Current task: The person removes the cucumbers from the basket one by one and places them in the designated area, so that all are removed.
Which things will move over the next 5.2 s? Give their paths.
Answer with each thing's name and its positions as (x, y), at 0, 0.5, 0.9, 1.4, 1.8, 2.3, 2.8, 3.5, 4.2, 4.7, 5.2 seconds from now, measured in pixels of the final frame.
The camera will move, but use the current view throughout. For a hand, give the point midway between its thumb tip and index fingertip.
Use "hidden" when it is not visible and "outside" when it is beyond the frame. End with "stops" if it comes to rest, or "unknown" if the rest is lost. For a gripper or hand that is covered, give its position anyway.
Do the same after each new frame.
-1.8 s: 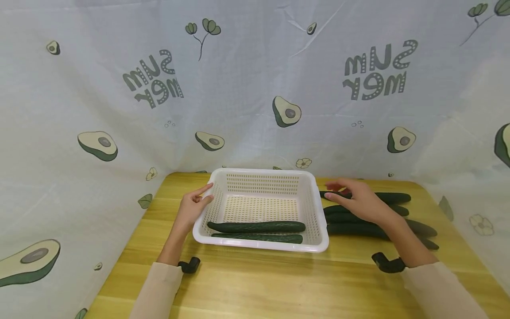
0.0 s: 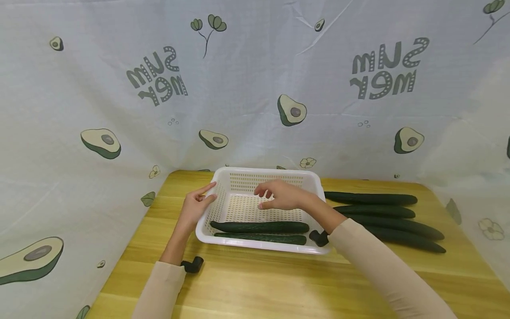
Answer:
dark green cucumber: (260, 228) (260, 228) (260, 228) (260, 228) (260, 229) (260, 227) (259, 213) (268, 190) (308, 186) (339, 190) (366, 199)
right hand: (265, 204) (263, 217) (267, 226) (268, 231) (262, 231) (260, 228) (260, 214) (273, 190) (318, 186) (349, 190) (378, 200)

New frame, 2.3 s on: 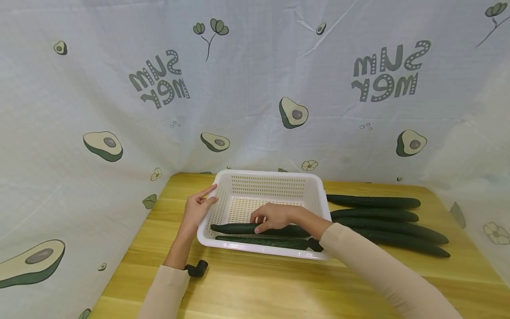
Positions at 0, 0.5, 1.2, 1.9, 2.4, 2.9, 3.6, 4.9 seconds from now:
dark green cucumber: (261, 229) (261, 215) (269, 193) (310, 189) (340, 193) (368, 202) (388, 227) (390, 247)
right hand: (262, 231) (262, 216) (275, 193) (320, 189) (351, 193) (381, 203) (402, 227) (391, 250)

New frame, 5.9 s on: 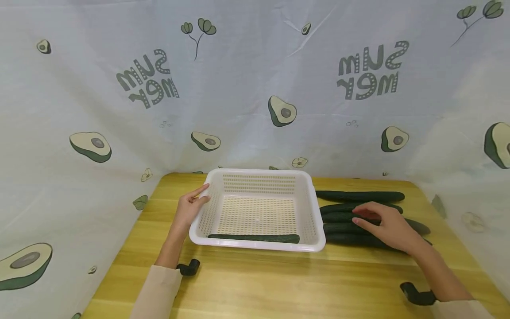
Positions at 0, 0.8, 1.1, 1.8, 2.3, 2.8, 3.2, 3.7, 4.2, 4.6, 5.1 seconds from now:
dark green cucumber: (255, 237) (255, 237) (255, 237) (255, 237) (254, 237) (256, 237) (259, 234) (262, 223) (276, 212) (296, 208) (319, 211)
right hand: (365, 218) (300, 212) (282, 214) (262, 230) (268, 240) (269, 241) (268, 239) (269, 226) (286, 214) (304, 210) (328, 211)

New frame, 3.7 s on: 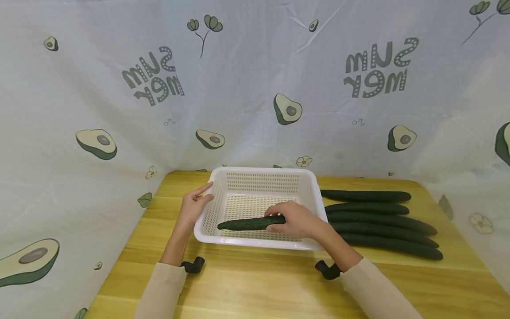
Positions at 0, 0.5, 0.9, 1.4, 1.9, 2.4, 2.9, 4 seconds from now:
dark green cucumber: (267, 222) (281, 211) (301, 207) (324, 210) (352, 217) (381, 230) (390, 245) (384, 254)
right hand: (274, 225) (291, 213) (310, 209) (334, 211) (361, 217) (393, 231) (405, 249) (390, 256)

